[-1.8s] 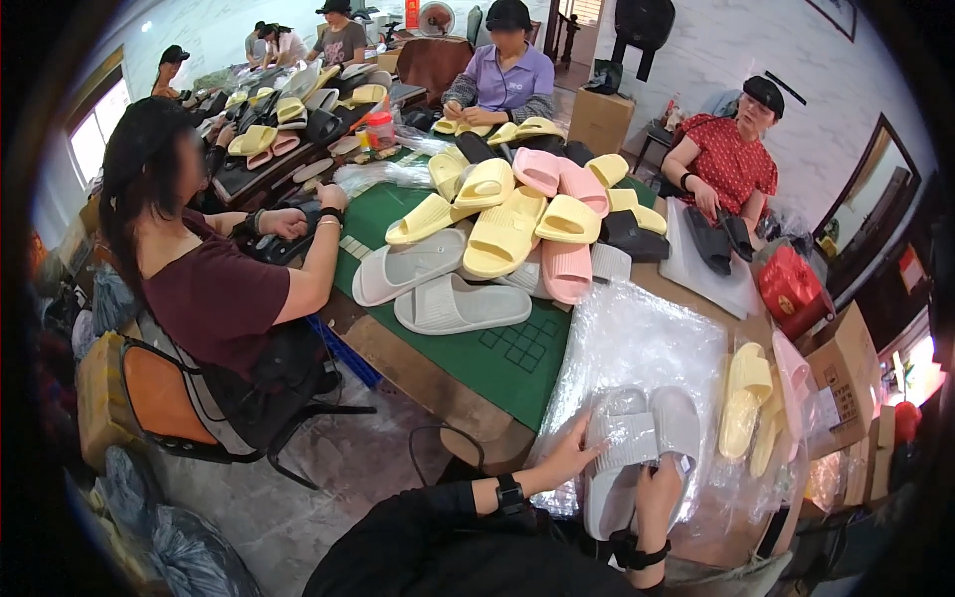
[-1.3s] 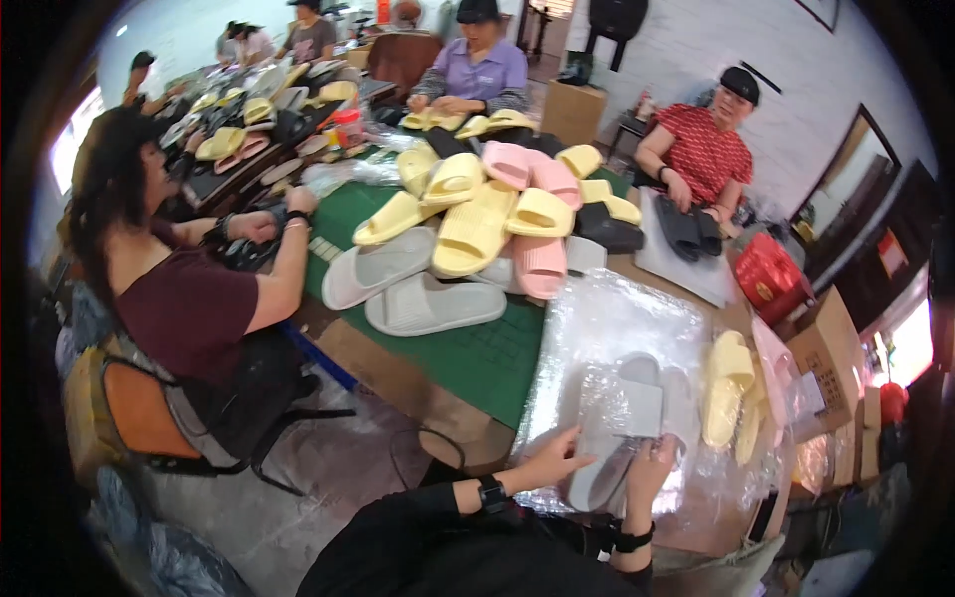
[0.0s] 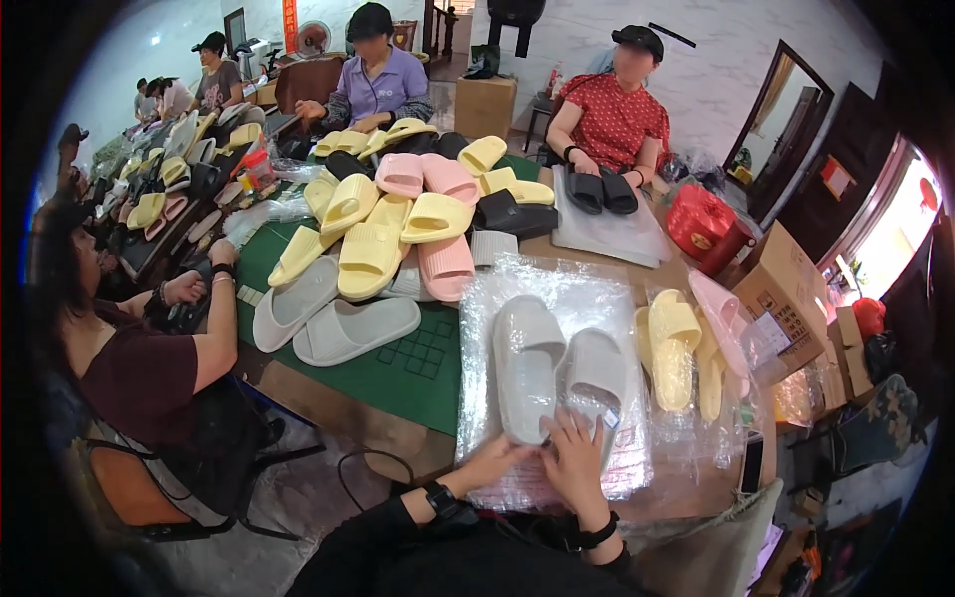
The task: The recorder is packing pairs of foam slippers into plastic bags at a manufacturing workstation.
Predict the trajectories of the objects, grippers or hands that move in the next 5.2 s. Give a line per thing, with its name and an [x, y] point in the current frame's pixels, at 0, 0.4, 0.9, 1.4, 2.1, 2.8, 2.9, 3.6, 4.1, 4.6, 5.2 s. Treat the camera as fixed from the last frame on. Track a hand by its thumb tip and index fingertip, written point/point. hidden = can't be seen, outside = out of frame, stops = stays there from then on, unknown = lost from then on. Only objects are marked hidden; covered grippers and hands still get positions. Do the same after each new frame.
pair of gray foam slippers: [558, 373] [550, 368] [549, 377] [549, 357] [548, 354] [544, 347] [548, 358] [545, 354] [546, 356] [546, 348] [545, 339]
left hand: [528, 448]/[534, 432] [521, 442]/[531, 441] [529, 453]/[536, 449] [529, 456]/[526, 462] [516, 459]/[502, 467] [512, 448]/[507, 456] [515, 453]/[514, 462] [512, 454]/[507, 462] [514, 454]/[506, 463] [514, 456]/[516, 449] [514, 456]/[514, 452]
right hand: [540, 451]/[547, 419] [549, 453]/[563, 418] [562, 483]/[581, 435] [567, 443]/[578, 435] [518, 457]/[524, 453] [517, 456]/[517, 445] [520, 465]/[520, 454] [517, 462]/[518, 452] [517, 462]/[518, 452] [519, 446]/[524, 437] [512, 442]/[520, 417]

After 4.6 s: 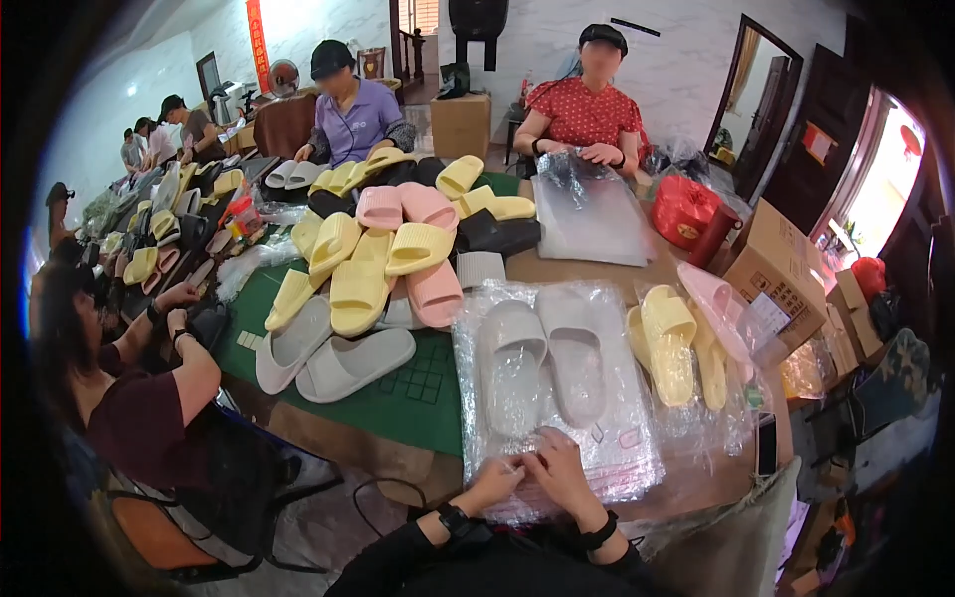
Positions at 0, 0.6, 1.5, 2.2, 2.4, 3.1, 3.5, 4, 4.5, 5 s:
pair of gray foam slippers: [543, 361] [541, 353] [539, 354] [552, 392] [557, 402] [761, 529] [711, 561] [652, 554] [635, 558] [638, 555]
clear plastic bag: [548, 381] [543, 383] [539, 385] [552, 409] [555, 417] [765, 535] [714, 567] [656, 557] [639, 561] [643, 555]
left hand: [525, 470]/[526, 463] [525, 469]/[525, 466] [520, 454]/[534, 457] [553, 502]/[564, 491] [555, 522]/[576, 505] [549, 507]/[571, 482] [542, 518]/[567, 489] [532, 518]/[562, 494] [528, 519]/[557, 493] unknown
right hand: [526, 460]/[530, 450] [520, 457]/[525, 432] [534, 486]/[524, 494] [575, 443]/[550, 442] [567, 456]/[553, 453] [751, 556]/[757, 540] [735, 567]/[745, 558] [670, 550]/[673, 544] [685, 564]/[680, 559] [687, 527]/[681, 523]

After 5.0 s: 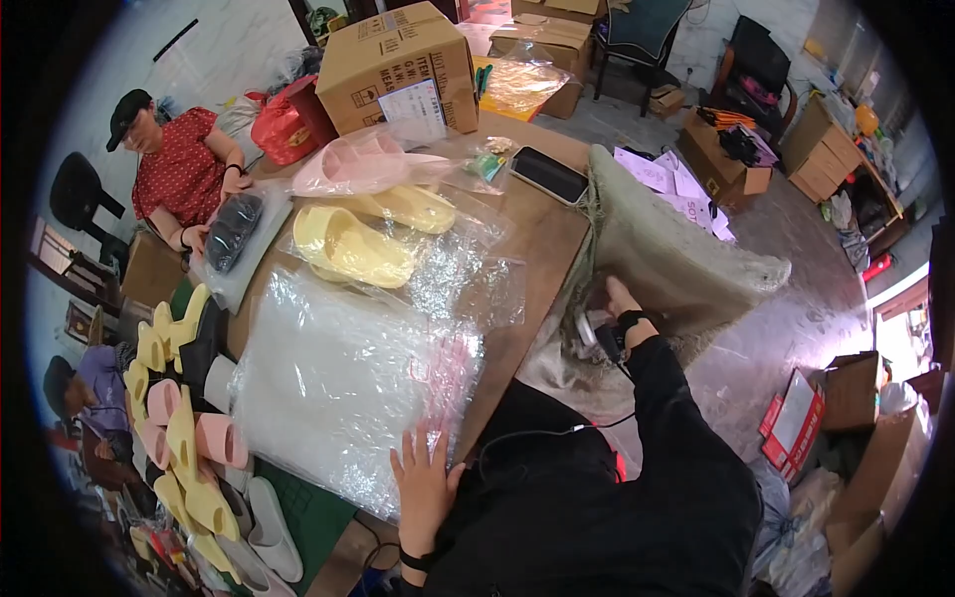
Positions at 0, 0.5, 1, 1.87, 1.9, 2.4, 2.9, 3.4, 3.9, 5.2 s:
pair of gray foam slippers: [591, 333] [565, 311] hidden hidden hidden hidden hidden hidden hidden hidden
clear plastic bag: [594, 328] [566, 308] hidden hidden hidden hidden hidden hidden hidden hidden
bagged pair of pink slippers: [369, 166] [369, 166] [369, 166] [369, 166] [369, 166] [369, 166] [369, 166] [369, 166] [369, 166] [308, 136]
bagged pair of yellow slippers: [355, 246] [355, 246] [355, 246] [355, 246] [355, 246] [355, 246] [355, 246] [355, 246] [355, 246] [356, 213]
gray-green woven sack: [654, 284] [654, 284] [654, 284] [654, 284] [654, 284] [654, 284] [640, 282] [639, 280] [633, 304] [617, 320]
right hand: [590, 275]/[583, 277] [566, 274]/[586, 265] [566, 278]/[572, 272] [552, 335]/[546, 330] [551, 336]/[545, 330] [576, 382]/[568, 372] [535, 398]/[542, 395] [586, 441]/[588, 425] [394, 405]/[344, 387] [376, 124]/[368, 109]

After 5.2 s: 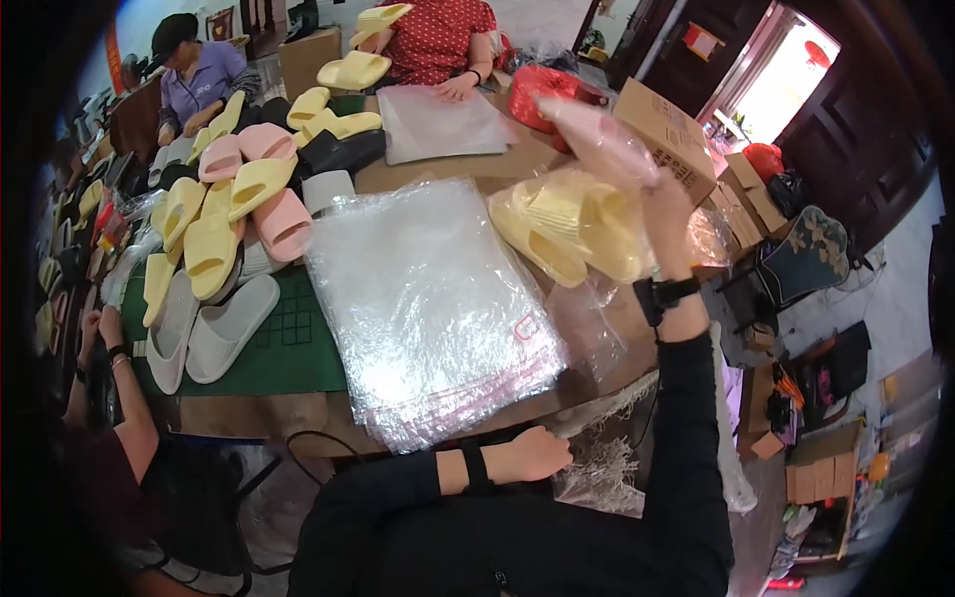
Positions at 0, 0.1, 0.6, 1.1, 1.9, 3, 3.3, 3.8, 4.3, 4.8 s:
bagged pair of pink slippers: [600, 140] [640, 127] [743, 369] [664, 442] hidden hidden hidden hidden hidden hidden
bagged pair of yellow slippers: [594, 221] [610, 211] [691, 468] [628, 487] hidden hidden hidden hidden hidden hidden
bagged pair of yellow slippers: [537, 239] [537, 239] [537, 239] [537, 239] [537, 239] [668, 274] [688, 439] [620, 446] hidden hidden
gray-green woven sack: [627, 448] [631, 440] [636, 454] [667, 432] [678, 421] [655, 434] [650, 411] [658, 415] [639, 429] [654, 418]
left hand: [557, 465]/[553, 465] [555, 465]/[551, 465] [544, 466]/[552, 465] [536, 464]/[545, 466] [540, 464]/[541, 464] [548, 466]/[546, 467] [542, 467]/[546, 466] [542, 466]/[541, 466] [553, 457]/[566, 445] outside
right hand: [650, 189]/[654, 175] [691, 194]/[694, 184] [766, 451]/[771, 438] [689, 460]/[698, 446] [595, 263]/[597, 267] [819, 275]/[814, 268] [833, 409]/[830, 406] [693, 401]/[706, 396] [595, 385]/[601, 366] [446, 406]/[436, 367]

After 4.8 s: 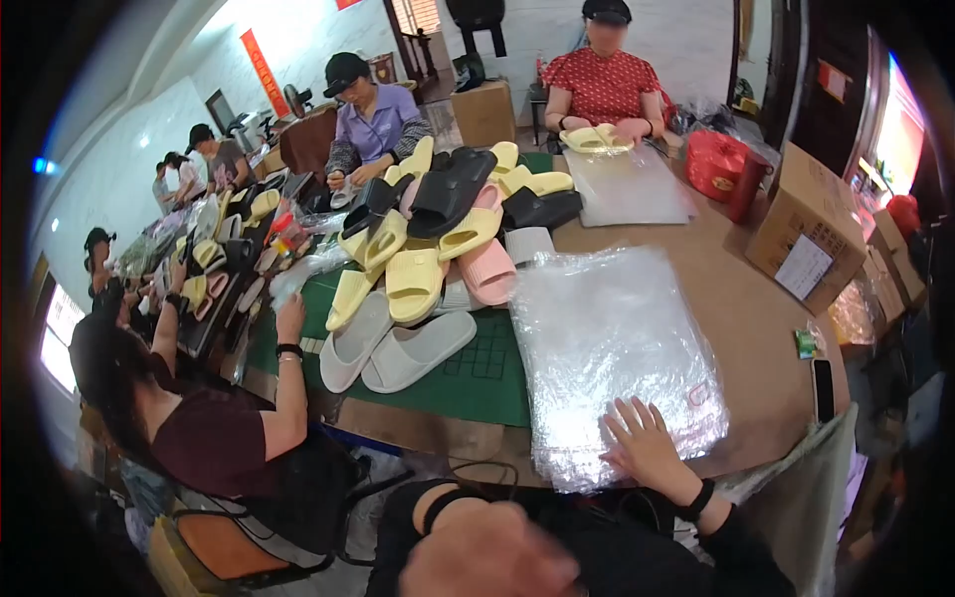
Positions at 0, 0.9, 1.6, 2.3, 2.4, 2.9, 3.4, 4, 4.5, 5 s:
left hand: outside outside [394, 349]/[375, 330] [331, 406]/[290, 402] [323, 410]/[284, 409] [331, 409]/[294, 407] [347, 412]/[311, 403] [496, 446]/[488, 415] [480, 413]/[463, 380] [385, 292]/[369, 276]

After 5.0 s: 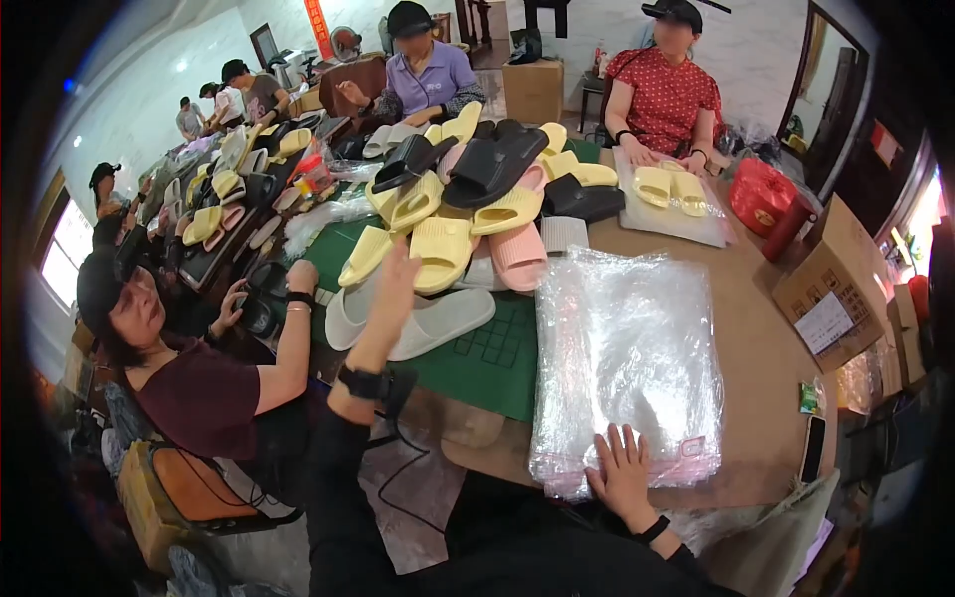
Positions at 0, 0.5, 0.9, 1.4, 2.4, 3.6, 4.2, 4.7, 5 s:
pair of black foam slippers: [466, 163] [463, 165] [463, 153] [611, 181] [647, 374] [638, 368] [641, 383] [624, 385] [627, 383]
left hand: [414, 259]/[399, 238] [383, 174]/[390, 186] [400, 163]/[405, 161] [525, 170]/[540, 166] [578, 467]/[576, 422] [581, 475]/[605, 449] [579, 474]/[593, 456] stops
right hand: [589, 470]/[600, 438] [584, 475]/[596, 444] [586, 476]/[597, 444] [585, 470]/[596, 438] [658, 424]/[661, 414] [623, 365]/[639, 338] [668, 358]/[637, 353] [616, 403]/[616, 380] [625, 399]/[643, 372]

